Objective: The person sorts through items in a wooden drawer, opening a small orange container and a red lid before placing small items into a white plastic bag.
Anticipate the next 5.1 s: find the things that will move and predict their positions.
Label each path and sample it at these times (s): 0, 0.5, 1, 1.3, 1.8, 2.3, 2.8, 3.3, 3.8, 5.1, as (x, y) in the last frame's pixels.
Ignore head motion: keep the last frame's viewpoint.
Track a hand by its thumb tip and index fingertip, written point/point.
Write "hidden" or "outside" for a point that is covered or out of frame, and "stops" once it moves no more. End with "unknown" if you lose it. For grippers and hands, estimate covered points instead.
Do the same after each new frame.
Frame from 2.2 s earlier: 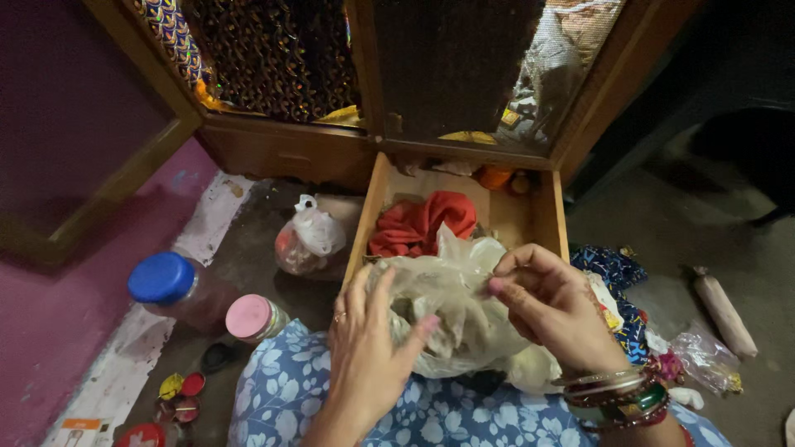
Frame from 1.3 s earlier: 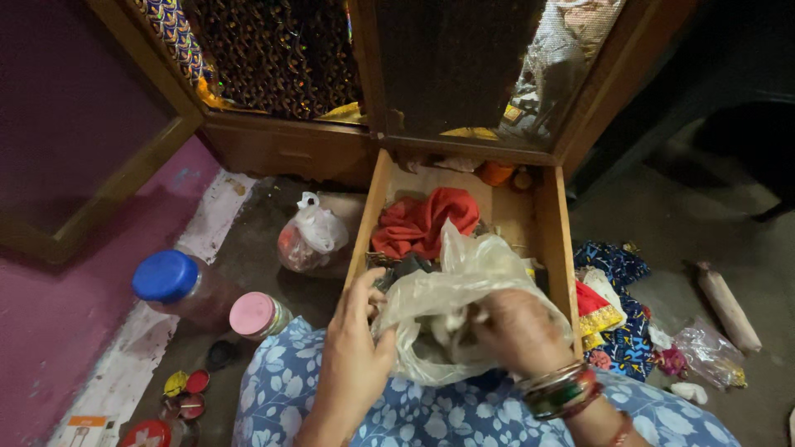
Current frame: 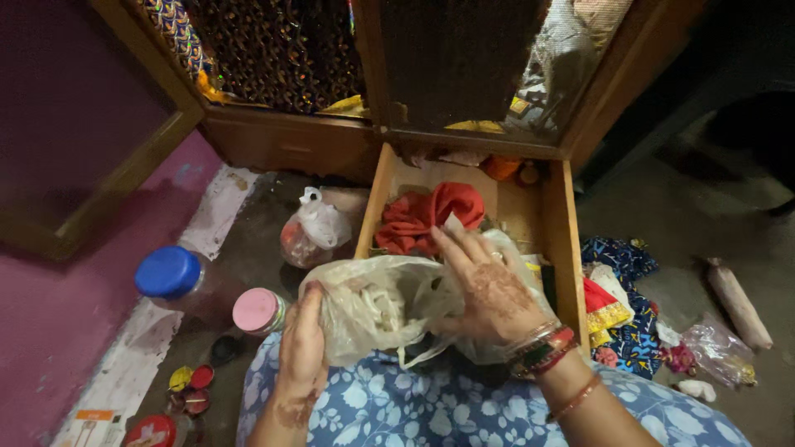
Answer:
small translucent bag of white pieces: (366, 307) (400, 260) (458, 242) (510, 232) (473, 265) (445, 247) (434, 255) (425, 252) (486, 312) (479, 292)
left hand: (314, 287)/(348, 284) (421, 319)/(409, 271) (469, 271)/(467, 259) (429, 267)/(449, 277) (424, 247)/(482, 255) (445, 233)/(473, 237) (418, 236)/(431, 251) (439, 244)/(447, 251) (502, 317)/(513, 309) (468, 284)/(457, 264)
right hand: (440, 284)/(438, 270) (412, 282)/(407, 270) (435, 306)/(440, 242) (485, 253)/(488, 225) (440, 308)/(450, 252) (483, 274)/(492, 253) (535, 269)/(533, 250) (483, 318)/(483, 303) (513, 280)/(499, 277) (488, 285)/(500, 284)

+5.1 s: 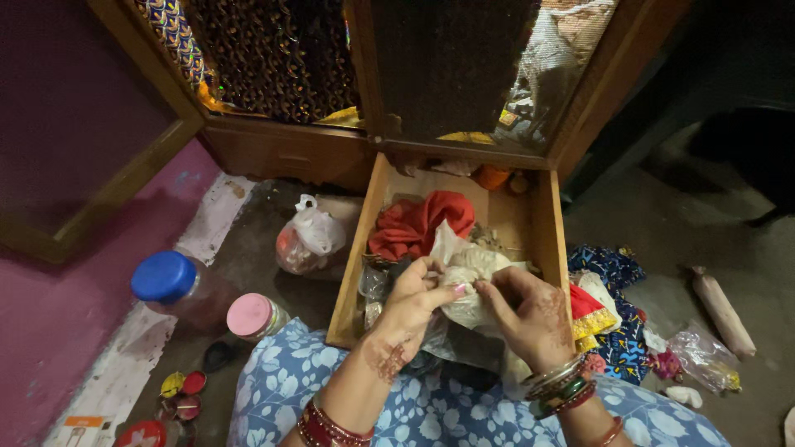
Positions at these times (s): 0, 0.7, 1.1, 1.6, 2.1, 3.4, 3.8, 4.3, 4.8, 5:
small translucent bag of white pieces: (470, 296) (470, 301) (476, 297) (468, 293) (473, 266) (525, 249) (539, 276) (497, 286) (476, 267) (456, 263)
translucent white plastic carrier bag: (466, 267) (466, 267) (466, 267) (466, 267) (466, 267) (487, 300) (479, 301) (464, 297) (507, 266) (490, 269)
left hand: (459, 288)/(449, 268) (464, 308)/(471, 271) (492, 322)/(485, 272) (477, 295)/(476, 283) (467, 289)/(471, 264) (479, 285)/(467, 242) (427, 279)/(430, 275) (445, 281)/(439, 252) (458, 257)/(465, 269) (422, 235)/(423, 265)
right hand: (478, 289)/(490, 288) (476, 308)/(477, 296) (481, 288)/(482, 284) (465, 318)/(463, 311) (491, 264)/(487, 261) (516, 284)/(525, 230) (530, 286)/(545, 259) (511, 275)/(495, 265) (477, 293)/(496, 244) (479, 302)/(484, 279)

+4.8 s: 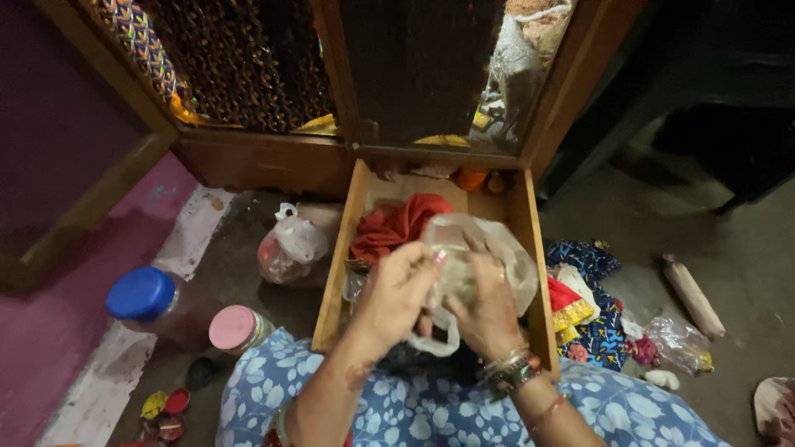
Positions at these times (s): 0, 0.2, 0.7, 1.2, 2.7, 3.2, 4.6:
small translucent bag of white pieces: (457, 271) (437, 268) (457, 270) hidden hidden hidden hidden
translucent white plastic carrier bag: (478, 267) (464, 270) (462, 270) (449, 251) (401, 250) (524, 350) (442, 271)
left hand: (437, 261)/(445, 273) (401, 241)/(403, 271) (420, 246)/(423, 253) (452, 233)/(460, 225) (436, 258)/(444, 266) (476, 361)/(478, 352) (442, 284)/(432, 275)
right hand: (460, 296)/(474, 247) (462, 305)/(465, 282) (504, 262)/(508, 258) (469, 304)/(488, 212) (490, 307)/(490, 291) (475, 301)/(469, 295) (456, 287)/(465, 289)

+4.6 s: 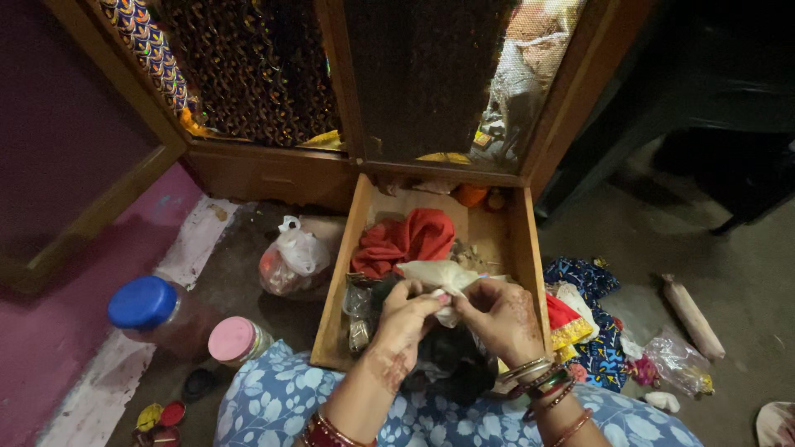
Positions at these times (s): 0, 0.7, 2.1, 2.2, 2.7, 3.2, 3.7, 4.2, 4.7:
translucent white plastic carrier bag: (441, 283) (442, 290) (425, 288) (421, 277) (394, 211) (407, 188) (388, 187) (397, 188) (397, 188)
left hand: (441, 296)/(431, 287) (440, 303)/(450, 279) (419, 260)/(420, 260) (411, 259)/(416, 260) (361, 229)/(367, 214) (362, 228)/(380, 218) (363, 236)/(384, 226) (338, 232)/(365, 217) (409, 260)/(384, 224)
right hand: (455, 299)/(464, 302) (463, 320)/(441, 301) (429, 329)/(427, 256) (424, 312)/(427, 240) (405, 232)/(422, 202) (400, 200)/(424, 190) (390, 196)/(401, 186) (419, 253)/(426, 214) (423, 241)/(412, 227)

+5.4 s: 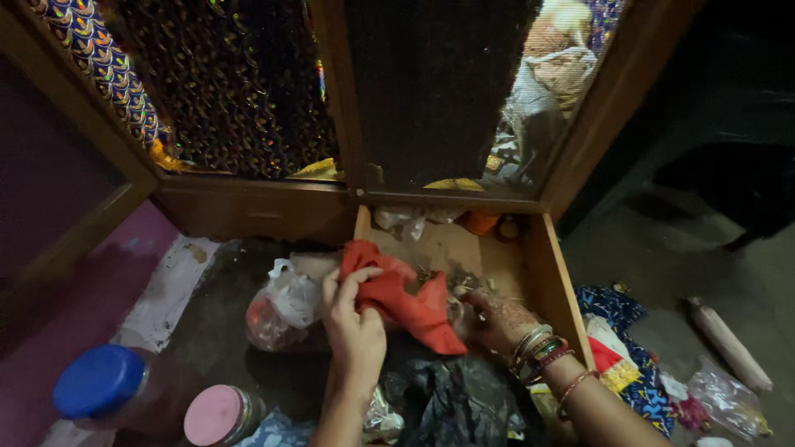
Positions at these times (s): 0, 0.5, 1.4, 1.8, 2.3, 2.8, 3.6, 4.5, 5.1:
red cloth: (400, 296) (402, 311) (405, 293) stops
small knotted white cloth bundle: (458, 313) (474, 296) (437, 313) (466, 302) (458, 317) (443, 309) (457, 314) (445, 310) (442, 319)
left hand: (363, 304)/(374, 270) (456, 360)/(458, 350) (427, 313)/(429, 306) (419, 300)/(431, 300) (408, 304)/(430, 285) (435, 315)/(441, 303) (445, 328)/(439, 298) (436, 320)/(432, 299) (423, 311)/(424, 299)
right hand: (470, 329)/(461, 295) (474, 306)/(471, 295) (473, 337)/(461, 311) (469, 321)/(472, 276) (467, 329)/(464, 292) (451, 340)/(455, 292) (467, 325)/(460, 303) (455, 326)/(453, 304) (468, 315)/(452, 306)

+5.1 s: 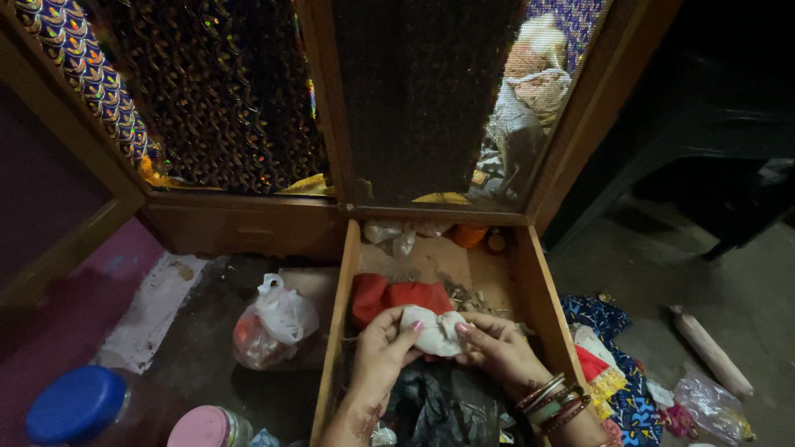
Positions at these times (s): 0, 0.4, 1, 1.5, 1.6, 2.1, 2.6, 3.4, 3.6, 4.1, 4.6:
small knotted white cloth bundle: (435, 332) (445, 311) (503, 240) (493, 242) (500, 240) stops
flat yellow packet with blue and red edge: (479, 336) (479, 336) (479, 336) (479, 336) (479, 336) (489, 331) (499, 327) (518, 297) (493, 295) (424, 318) (414, 322)
left hand: (416, 324)/(418, 313) (403, 318)/(409, 305) (403, 318)/(412, 310) (403, 321)/(412, 314) (402, 321)/(411, 312) (412, 331)/(415, 318) (411, 337)/(414, 324) (424, 336)/(429, 321) (441, 352)/(443, 334) (409, 326)/(418, 325) (370, 298)/(418, 292)
right hand: (461, 328)/(445, 319) (475, 316)/(467, 308) (501, 251)/(514, 249) (487, 252)/(502, 239) (485, 257)/(499, 245) (493, 346)/(475, 320) (511, 348)/(503, 338) (541, 289)/(531, 286) (518, 303)/(515, 300) (449, 362)/(451, 307) (464, 337)/(454, 327)

